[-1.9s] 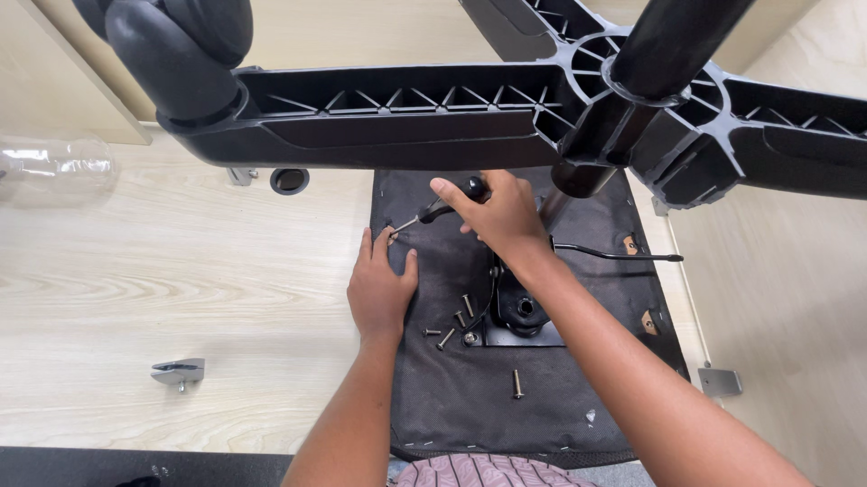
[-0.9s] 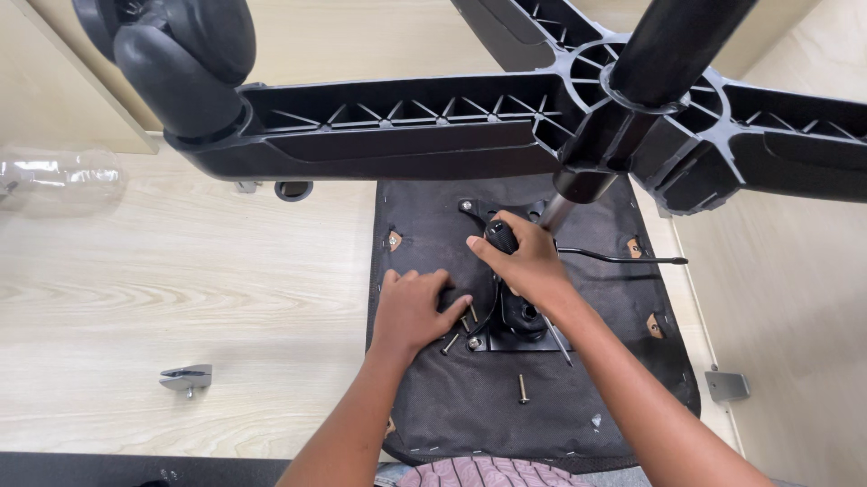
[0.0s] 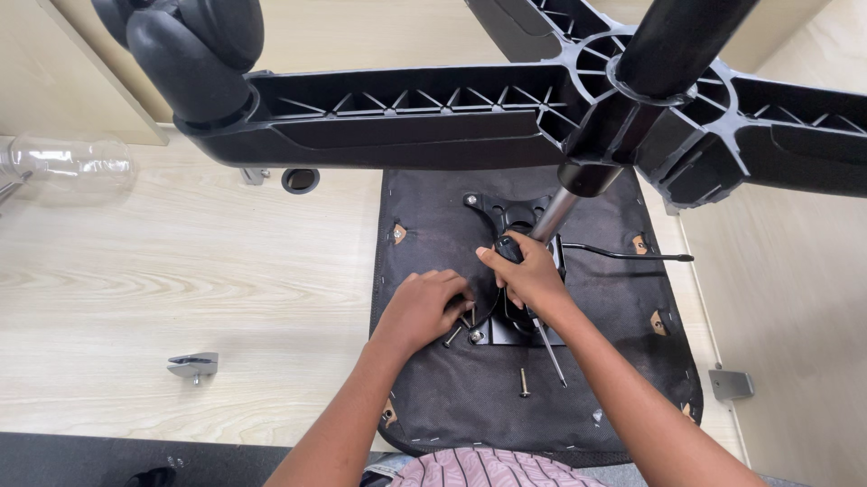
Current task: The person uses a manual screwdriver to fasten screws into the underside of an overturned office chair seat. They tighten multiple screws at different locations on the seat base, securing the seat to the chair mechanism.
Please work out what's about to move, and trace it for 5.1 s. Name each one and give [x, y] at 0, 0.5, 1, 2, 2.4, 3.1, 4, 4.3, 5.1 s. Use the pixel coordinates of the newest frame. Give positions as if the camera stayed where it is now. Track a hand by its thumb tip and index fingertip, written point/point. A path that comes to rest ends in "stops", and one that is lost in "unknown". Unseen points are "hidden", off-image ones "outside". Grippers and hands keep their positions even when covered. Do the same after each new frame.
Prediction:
black-handled screwdriver: [531, 306] [530, 308] [528, 307] [479, 243] [433, 251] [411, 263] [398, 270] [386, 276] [382, 275]
silver screw: [471, 314] [396, 287] [393, 316] [397, 313] [395, 312] [395, 310] [396, 310] hidden hidden
left hand: [469, 305]/[464, 298] [396, 291]/[392, 279] [386, 323]/[389, 308] [401, 317]/[392, 312] [401, 314]/[394, 310] [395, 315]/[389, 308] [394, 315]/[387, 305] [396, 315]/[384, 307] [395, 321]/[386, 313]
right hand: [480, 250]/[502, 267] [480, 252]/[492, 266] [477, 252]/[490, 266] [462, 175]/[462, 202] [431, 213]/[432, 202] [392, 254]/[399, 233] [388, 271]/[374, 231] [367, 288]/[356, 259] [373, 285]/[356, 266]

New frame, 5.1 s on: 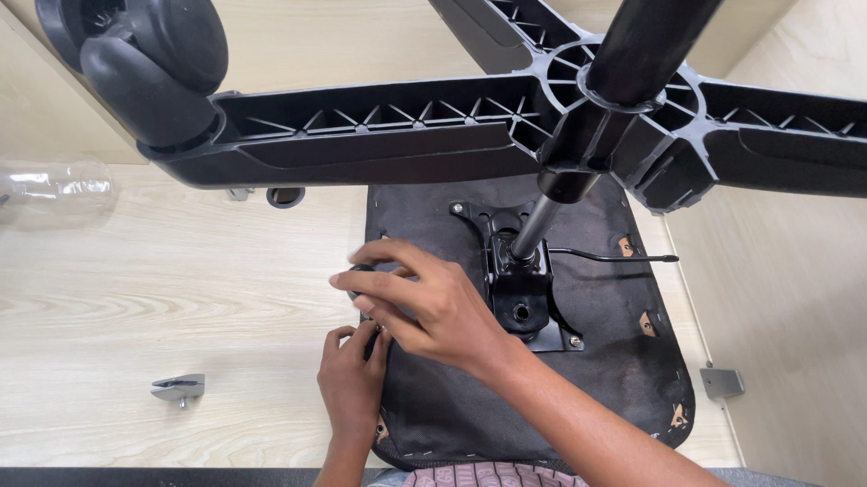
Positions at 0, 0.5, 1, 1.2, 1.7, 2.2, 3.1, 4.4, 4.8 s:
right hand: [356, 301]/[338, 282] [355, 297]/[329, 276] [360, 287]/[347, 267] [376, 279]/[359, 254] [360, 279]/[351, 258] [360, 291]/[356, 263] [354, 295]/[347, 270] [380, 284]/[358, 263] [373, 288]/[351, 265]

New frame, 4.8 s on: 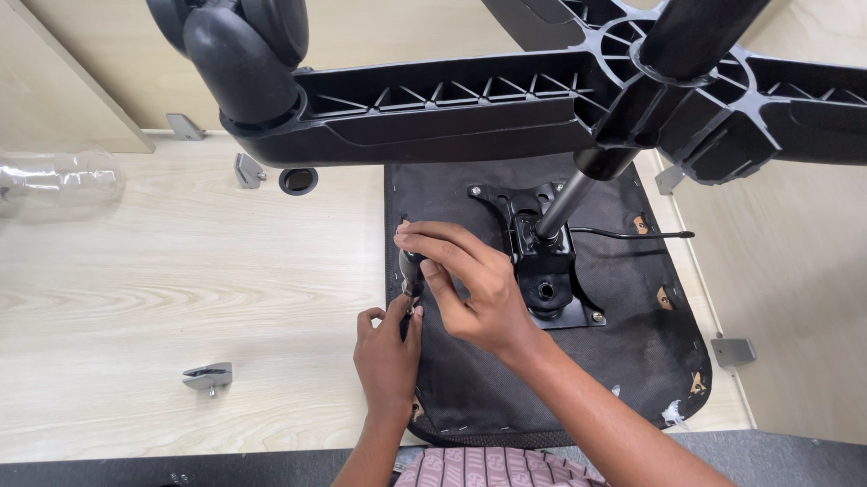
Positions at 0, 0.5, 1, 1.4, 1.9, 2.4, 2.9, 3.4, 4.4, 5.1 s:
black-handled screwdriver: [412, 271] [409, 277] [404, 281] [415, 288] [410, 282] [413, 280] [414, 276] [414, 281] [419, 283] [423, 281]
right hand: [426, 265]/[405, 243] [394, 280]/[394, 254] [407, 275]/[393, 256] [420, 275]/[404, 257] [422, 274]/[404, 255] [410, 275]/[401, 252] [400, 275]/[405, 248] [430, 271]/[415, 249] [418, 269]/[414, 244] [435, 261]/[415, 244]

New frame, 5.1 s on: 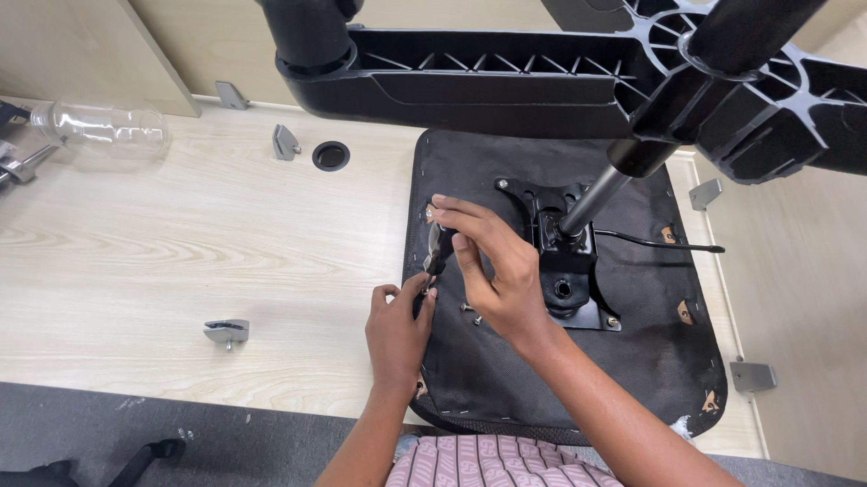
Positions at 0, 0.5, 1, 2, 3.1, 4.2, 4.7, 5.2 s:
right hand: [454, 236]/[437, 216] [442, 242]/[441, 216] [450, 236]/[437, 206] [440, 240]/[432, 213] [446, 240]/[437, 219] [451, 242]/[433, 216] [433, 238]/[434, 211] [435, 245]/[438, 221]

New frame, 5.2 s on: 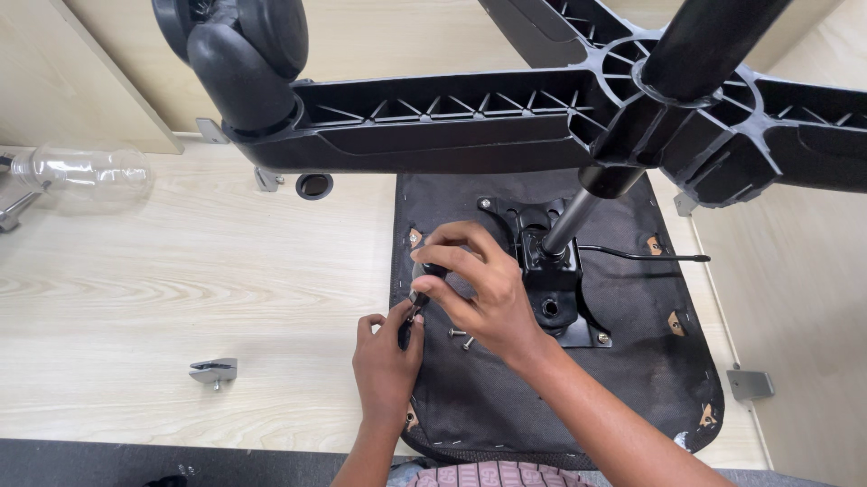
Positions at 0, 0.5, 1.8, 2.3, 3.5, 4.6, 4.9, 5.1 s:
right hand: [413, 280]/[415, 255] [430, 266]/[416, 251] [409, 281]/[406, 255] [407, 286]/[406, 261] [418, 278]/[419, 252] [420, 277]/[422, 254] [431, 273]/[419, 250] [418, 279]/[415, 256]

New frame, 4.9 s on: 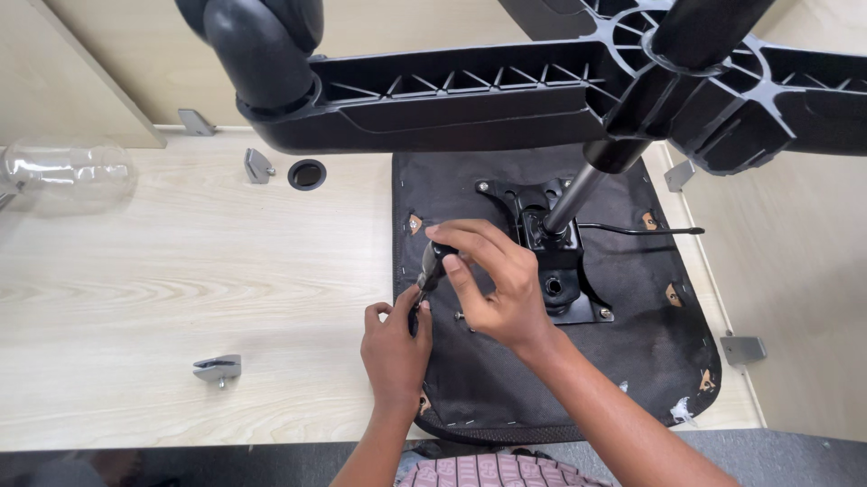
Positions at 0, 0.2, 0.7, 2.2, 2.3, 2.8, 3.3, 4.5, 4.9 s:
right hand: [446, 254]/[434, 232] [433, 261]/[429, 238] [441, 258]/[425, 236] [417, 265]/[420, 235] [417, 271]/[422, 240] [439, 263]/[424, 241] [430, 267]/[426, 237] [411, 271]/[413, 244] [423, 263]/[414, 239]

